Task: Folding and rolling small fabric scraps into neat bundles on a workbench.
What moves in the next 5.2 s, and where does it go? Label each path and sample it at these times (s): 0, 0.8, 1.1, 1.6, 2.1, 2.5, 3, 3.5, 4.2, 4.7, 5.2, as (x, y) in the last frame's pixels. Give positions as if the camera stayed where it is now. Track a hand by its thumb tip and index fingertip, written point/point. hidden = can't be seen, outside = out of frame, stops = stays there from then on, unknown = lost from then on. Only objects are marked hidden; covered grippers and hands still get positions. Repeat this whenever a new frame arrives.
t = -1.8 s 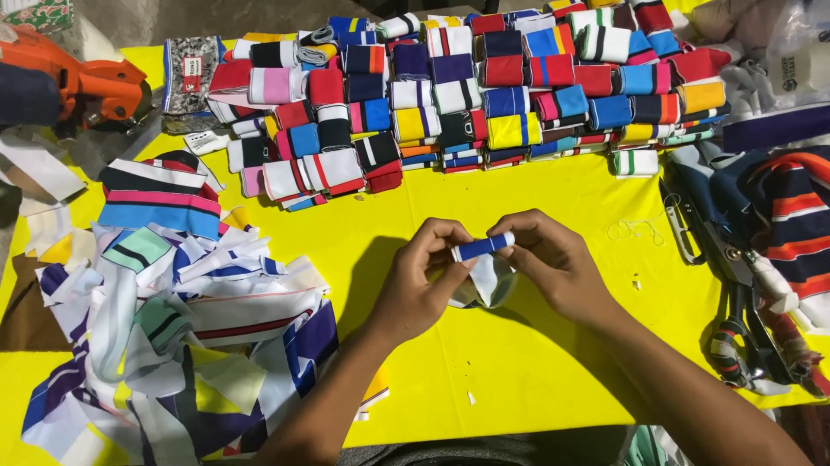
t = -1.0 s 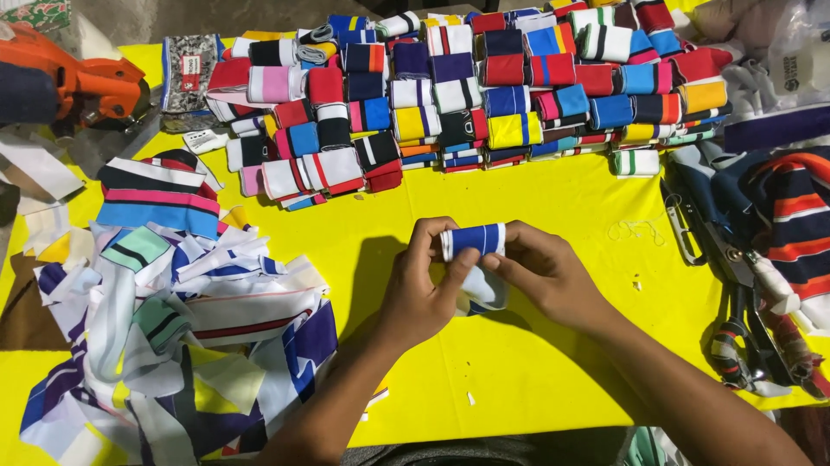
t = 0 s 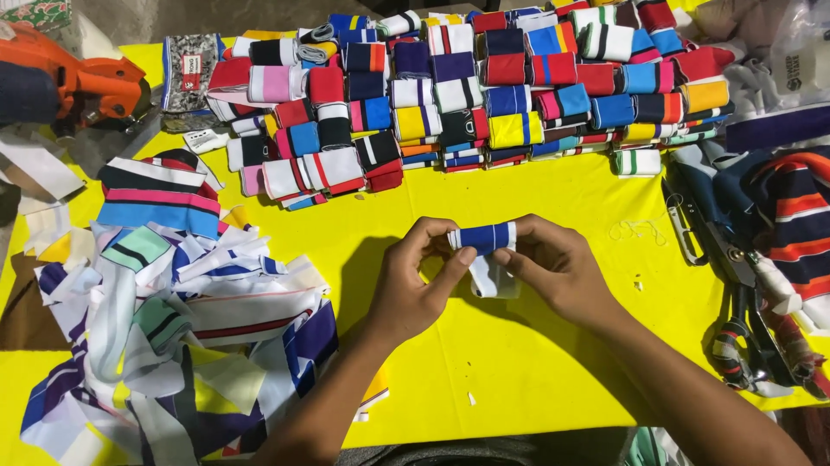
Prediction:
blue fabric strip with white stripes: (484, 242) (477, 243) (466, 250) (477, 248) (476, 247) (485, 249) (479, 250) (479, 246) (484, 252) (480, 248) (477, 249)
left hand: (468, 256)/(463, 241) (471, 255)/(467, 240) (463, 253)/(460, 235) (470, 255)/(468, 235) (464, 249)/(467, 246) (474, 260)/(468, 239) (464, 253)/(465, 243) (474, 263)/(471, 241) (448, 239)/(470, 243) (470, 255)/(470, 242) (460, 246)/(466, 236)
right hand: (502, 259)/(488, 240) (504, 252)/(487, 220) (486, 261)/(469, 244) (497, 250)/(469, 239) (494, 264)/(474, 242) (506, 253)/(489, 233) (521, 254)/(494, 222) (497, 263)/(483, 241) (512, 254)/(493, 230) (496, 258)/(479, 238) (502, 246)/(481, 235)

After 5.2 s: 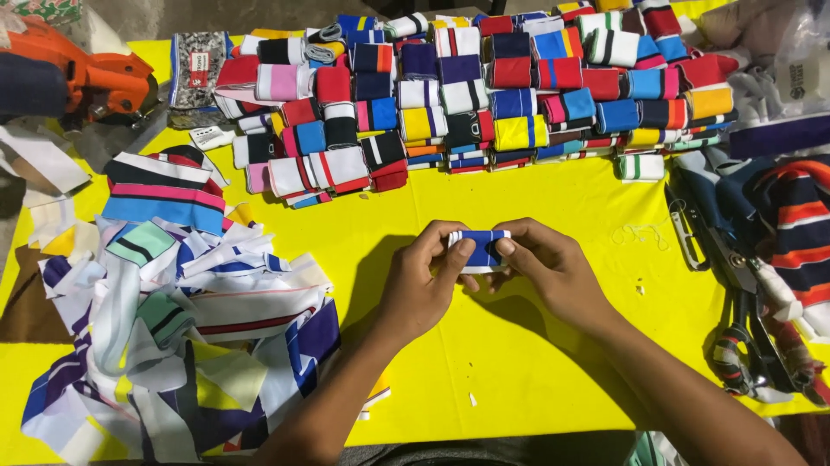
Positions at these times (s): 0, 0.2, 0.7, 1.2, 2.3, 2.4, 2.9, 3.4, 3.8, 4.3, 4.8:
blue fabric strip with white stripes: (481, 250) (483, 248) (488, 248) (383, 221) (259, 146) stops
yellow fabric strip with purple stripes: (380, 387) (380, 387) (380, 387) (380, 387) (380, 387) (380, 387) (380, 387) (353, 368) (444, 298) (518, 298) (527, 285)
left hand: (465, 246)/(471, 236) (473, 251)/(479, 238) (477, 256)/(475, 244) (357, 225)/(364, 220) (249, 141)/(237, 136) (248, 142)/(244, 140) (291, 289)/(292, 273) (301, 267)/(285, 284) (479, 275)/(464, 249) (507, 225)/(505, 203) (487, 321)/(496, 305)
right hand: (507, 247)/(485, 236) (506, 249)/(487, 236) (503, 248)/(489, 235) (500, 250)/(487, 222) (492, 260)/(476, 234) (492, 260)/(475, 235) (488, 258)/(472, 244) (498, 278)/(480, 269) (493, 313)/(472, 254) (558, 243)/(532, 216) (602, 198)/(572, 168)

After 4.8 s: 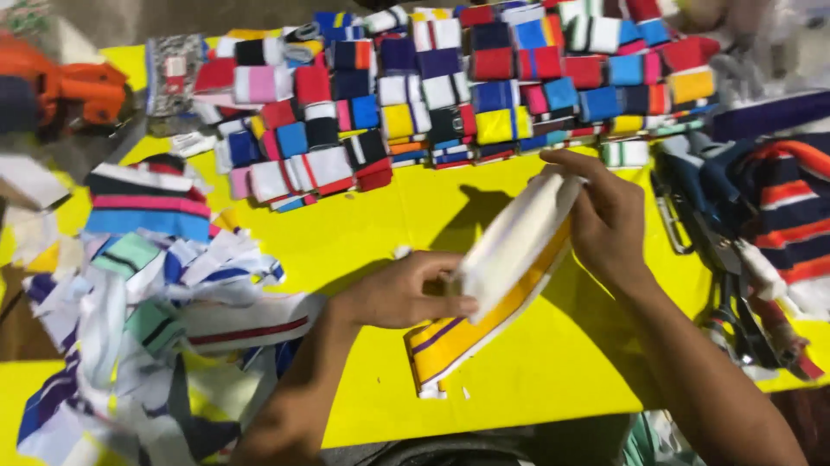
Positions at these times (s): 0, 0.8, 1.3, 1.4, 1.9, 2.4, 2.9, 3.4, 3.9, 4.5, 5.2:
yellow fabric strip with purple stripes: (508, 272) (469, 282) (475, 280) (481, 280) (493, 272) (486, 283) (482, 275) (478, 275) (477, 268) (478, 269) (483, 265)
left hand: (468, 309)/(478, 293) (451, 236)/(415, 158) (431, 230)/(403, 163) (435, 231)/(422, 168) (472, 267)/(466, 252) (489, 275)/(486, 234) (454, 248)/(467, 227) (434, 233)/(465, 221) (469, 249)/(463, 220) (465, 255)/(446, 196) (451, 245)/(446, 209)
right hand: (579, 182)/(547, 153) (472, 290)/(482, 297) (479, 266)/(465, 258) (490, 262)/(476, 255) (517, 226)/(526, 209) (496, 266)/(487, 245) (507, 237)/(497, 211) (493, 248)/(484, 231) (487, 252)/(480, 239) (489, 251)/(482, 236) (507, 237)/(493, 227)

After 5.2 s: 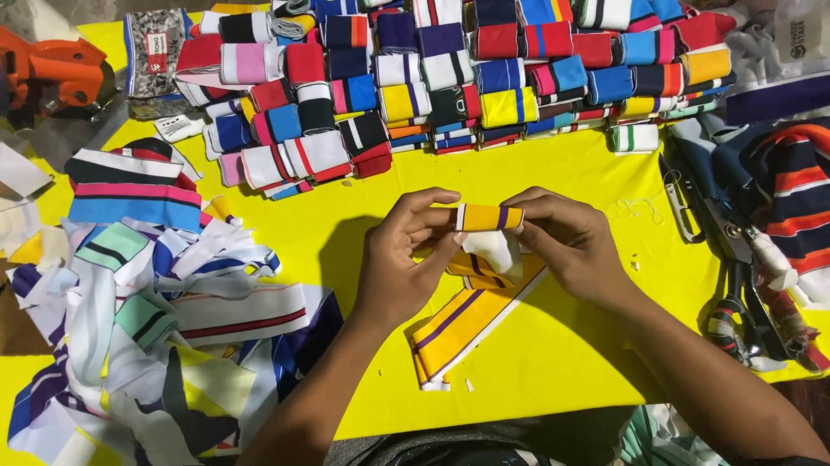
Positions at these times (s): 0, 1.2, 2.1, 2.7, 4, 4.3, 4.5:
yellow fabric strip with purple stripes: (489, 256) (538, 211) (489, 243) (474, 254) (475, 263) stops
left hand: (457, 237)/(451, 198) (471, 260)/(464, 250) (449, 265)/(462, 236) (461, 232)/(460, 226) (469, 242)/(473, 233) (463, 247)/(466, 230) (450, 251)/(468, 231)
right hand: (515, 228)/(500, 217) (682, 99)/(703, 84) (521, 206)/(529, 186) (494, 226)/(475, 169) (488, 235)/(469, 222) (492, 242)/(472, 227) (492, 241)/(467, 229)

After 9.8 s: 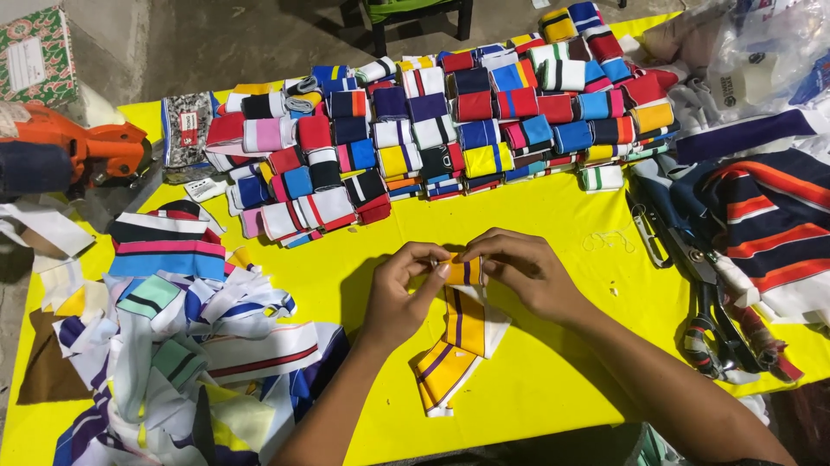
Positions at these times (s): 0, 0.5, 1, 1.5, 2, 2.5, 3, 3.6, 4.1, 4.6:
yellow fabric strip with purple stripes: (464, 293) (466, 285) (472, 246) (489, 255) (467, 289) (465, 291) (462, 286) (461, 282) (466, 283) (458, 266)
left hand: (448, 269)/(450, 258) (471, 289)/(460, 290) (455, 268)/(437, 267) (491, 313)/(504, 294) (456, 276)/(458, 265) (435, 270)/(448, 269) (447, 269)/(441, 251) (441, 271)/(443, 257) (446, 272)/(447, 251) (466, 281)/(437, 221)
right hand: (483, 261)/(460, 253) (479, 261)/(467, 252) (516, 215)/(508, 202) (498, 227)/(496, 213) (475, 264)/(459, 249) (482, 267)/(462, 261) (475, 273)/(461, 230) (473, 267)/(459, 253) (478, 263)/(459, 235) (472, 260)/(460, 245)

